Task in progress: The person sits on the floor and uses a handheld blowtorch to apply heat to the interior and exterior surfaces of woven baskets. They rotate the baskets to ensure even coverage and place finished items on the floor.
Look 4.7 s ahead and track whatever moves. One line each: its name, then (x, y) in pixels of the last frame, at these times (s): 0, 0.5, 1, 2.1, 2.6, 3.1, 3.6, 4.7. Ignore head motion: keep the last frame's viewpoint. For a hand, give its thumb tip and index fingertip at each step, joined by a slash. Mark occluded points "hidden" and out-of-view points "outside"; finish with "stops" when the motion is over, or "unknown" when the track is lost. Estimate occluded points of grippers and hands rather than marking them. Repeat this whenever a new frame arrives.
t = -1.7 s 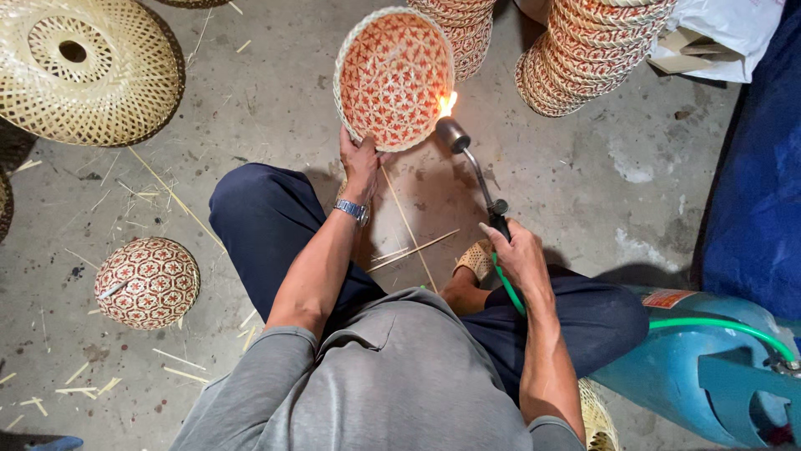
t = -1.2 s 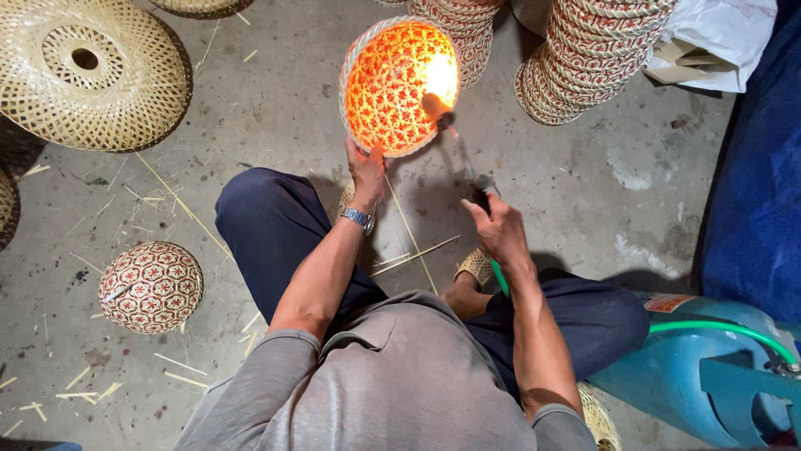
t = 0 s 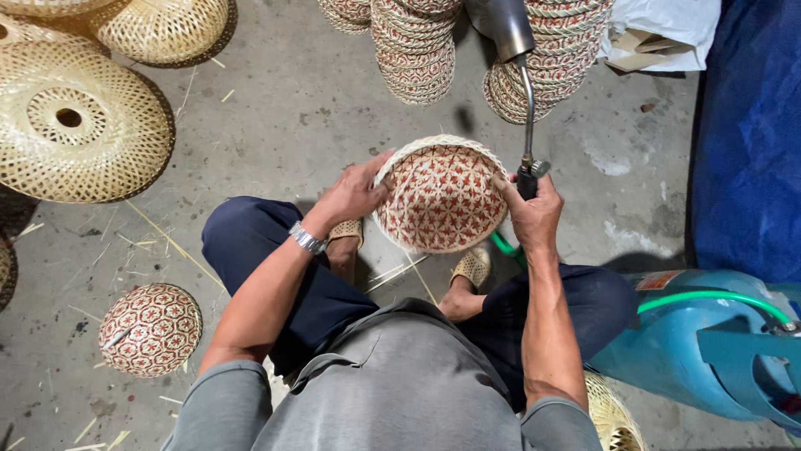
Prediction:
gas blowtorch with green hose: (528, 100) (474, 161) (468, 159) (458, 141) (405, 133) (422, 123) (418, 145) (449, 145)
red-patterned woven basket: (441, 195) (358, 131) (338, 118) (349, 99) (362, 87) (357, 81) (347, 73) (365, 44)
left hand: (390, 183)/(398, 149) (310, 108)/(313, 79) (278, 95)/(279, 68) (295, 119)/(296, 86) (323, 132)/(322, 109) (330, 134)/(311, 106) (334, 132)/(304, 107) (342, 111)/(307, 82)
right hand: (500, 181)/(515, 181) (520, 210)/(532, 231) (517, 209)/(527, 234) (483, 201)/(493, 208) (421, 186)/(434, 183) (430, 177)/(439, 175) (434, 190)/(443, 185) (470, 205)/(478, 196)

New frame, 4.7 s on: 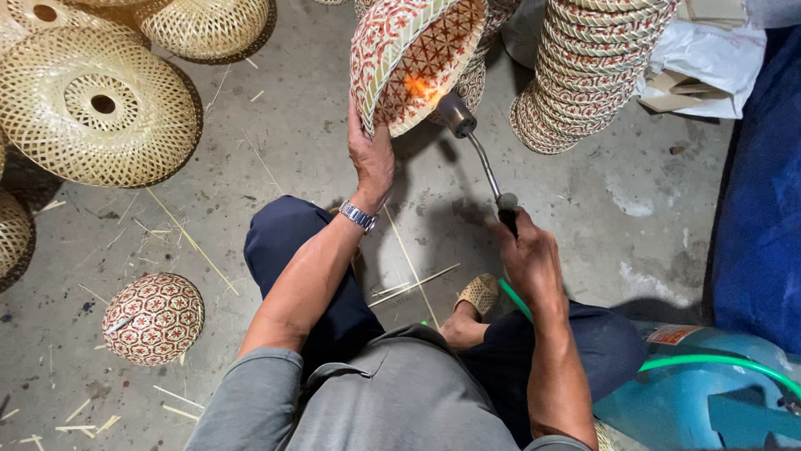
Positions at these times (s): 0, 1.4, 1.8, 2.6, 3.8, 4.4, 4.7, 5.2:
gas blowtorch with green hose: (484, 165) (499, 143) (498, 141) (524, 172) (506, 169) (495, 162) (507, 156) (514, 140)
red-patterned woven basket: (413, 60) (481, 94) (463, 106) (453, 173) (404, 111) (367, 83) (361, 70) (362, 108)
left hand: (382, 121)/(353, 89) (421, 136)/(416, 114) (406, 145)/(390, 98) (402, 192)/(412, 178) (362, 86)/(363, 110) (292, 50)/(312, 62) (273, 43)/(309, 38) (297, 55)/(297, 83)
right hand: (498, 226)/(506, 218) (509, 218)/(509, 225) (510, 202)/(517, 213) (526, 232)/(522, 243) (525, 228)/(525, 247) (533, 230)/(535, 250) (537, 222)/(536, 242) (546, 208)/(551, 231)

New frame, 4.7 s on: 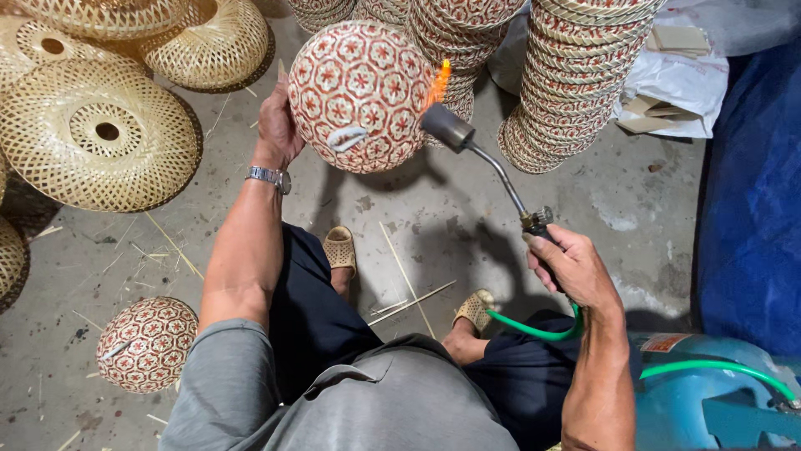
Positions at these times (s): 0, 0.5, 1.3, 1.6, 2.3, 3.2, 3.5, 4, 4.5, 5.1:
gas blowtorch with green hose: (501, 175) (507, 160) (493, 181) (473, 186) (465, 189) (465, 181) (466, 177) (478, 159) (444, 182) (451, 178)
red-patterned woven basket: (360, 96) (361, 132) (355, 99) (352, 91) (351, 94) (361, 86) (374, 89) (371, 98) (363, 103) (339, 93)
left hand: (278, 73)/(312, 68) (300, 84)/(300, 109) (279, 77)/(312, 70) (276, 79)/(312, 69) (276, 78)/(304, 77) (320, 88)/(328, 98) (344, 100)/(344, 110) (358, 115)/(357, 119) (333, 110)/(346, 108) (285, 104)/(297, 85)
right hand: (532, 237)/(531, 256) (540, 223)/(545, 246) (525, 242)/(524, 261) (503, 246)/(506, 266) (487, 243)/(488, 259) (499, 230)/(503, 250) (498, 224)/(503, 245) (509, 210)/(513, 230) (480, 228)/(490, 247) (485, 229)/(491, 248)

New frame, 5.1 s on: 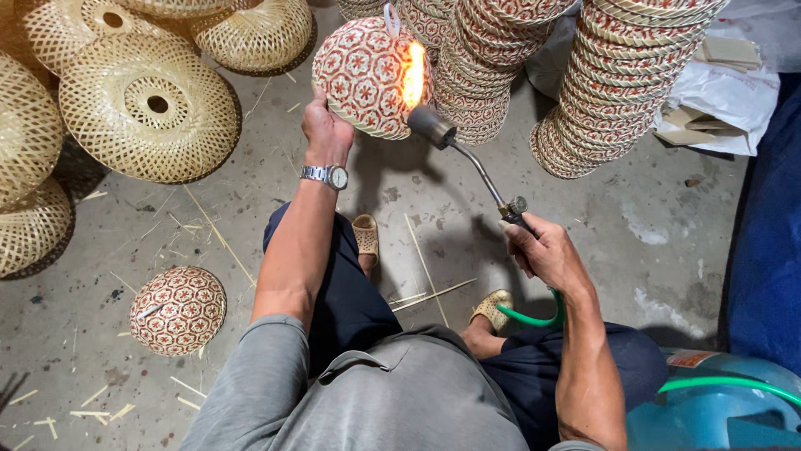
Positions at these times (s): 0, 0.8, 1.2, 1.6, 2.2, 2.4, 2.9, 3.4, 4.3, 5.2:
gas blowtorch with green hose: (479, 170) (541, 166) (511, 168) (501, 145) (532, 160) (540, 145) (531, 135) (573, 158) (561, 149) (576, 104)
red-patterned woven basket: (372, 78) (404, 109) (402, 98) (402, 94) (261, 92) (188, 154) (149, 298) (164, 299) (189, 288) (204, 286)
left hand: (318, 85)/(332, 67) (343, 78)/(354, 77) (371, 78)/(378, 85) (372, 87)/(382, 88) (205, 100)/(207, 92) (141, 191)/(140, 175) (136, 344)/(128, 334) (157, 346)/(155, 339) (202, 284)/(167, 281) (197, 261)/(150, 246)
right hand: (510, 225)/(513, 245) (569, 216)/(563, 229) (545, 217)/(555, 239) (529, 200)/(536, 222) (550, 215)/(548, 224) (560, 211)/(560, 227) (562, 196)/(563, 198) (565, 188)/(574, 192) (569, 192)/(573, 192) (569, 178)/(565, 172)

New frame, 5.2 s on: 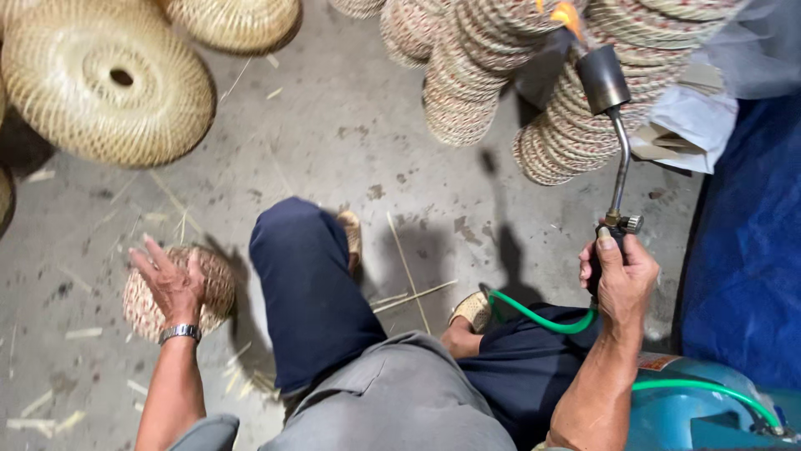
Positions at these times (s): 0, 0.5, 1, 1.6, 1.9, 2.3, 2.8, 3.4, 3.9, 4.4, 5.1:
gas blowtorch with green hose: (622, 163) (781, 204) outside (774, 207) (748, 212) (603, 203) (533, 209) (528, 185) (556, 183) (561, 178) (573, 182)
red-patterned woven basket: (567, 15) (567, 15) (534, 19) (495, 23) (398, 29) (391, 63) (408, 84) (414, 95) (406, 99) (403, 115) (402, 121)
red-patterned woven basket: hidden hidden hidden outside (689, 137) (553, 256) stops
red-patterned woven basket: hidden hidden hidden outside (677, 112) (526, 215) stops
left hand: (194, 257)/(147, 237) (440, 103)/(439, 66) unknown
right hand: (604, 235)/(599, 228) (690, 260)/(698, 253) (706, 263)/(714, 257) (688, 264)/(695, 256) (674, 268)/(676, 259) (596, 267)/(587, 264) (549, 263)/(549, 273) (543, 245)/(546, 257) (570, 245)/(568, 271) (586, 249)/(583, 272) (601, 249)/(603, 274)

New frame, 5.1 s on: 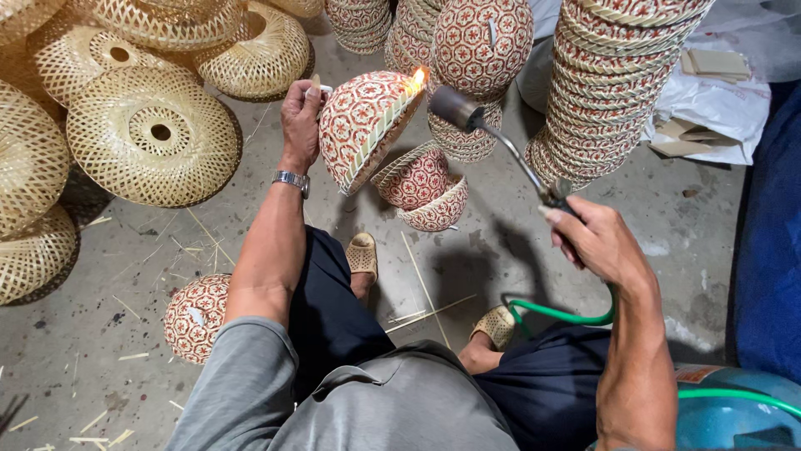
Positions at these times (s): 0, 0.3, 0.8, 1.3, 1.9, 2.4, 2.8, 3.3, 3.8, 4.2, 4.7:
gas blowtorch with green hose: (513, 153) (512, 160) (497, 162) (493, 151) (483, 178) (476, 189) (475, 188) (480, 192) (491, 181) (497, 150) (469, 157)
red-patterned woven basket: (368, 128) (366, 127) (361, 122) (361, 115) (359, 109) (347, 82) (348, 76) (352, 82) (360, 93) (374, 98) (383, 100)
left hand: (314, 85)/(321, 88) (312, 85)/(319, 89) (308, 85)/(316, 94) (304, 85)/(311, 97) (302, 81)/(310, 98) (293, 93)/(303, 99) (293, 89)/(303, 94) (298, 87)/(303, 80) (297, 86)/(309, 65) (317, 90)/(330, 72) (326, 98)/(348, 85)
right hand: (549, 212)/(557, 236) (548, 218)/(559, 242) (534, 222)/(543, 242) (524, 206)/(536, 221) (524, 232)/(532, 246) (516, 242)/(522, 255) (515, 241)/(524, 261) (516, 239)/(526, 262) (522, 230)/(531, 252) (520, 209)/(527, 232) (494, 207)/(503, 206)

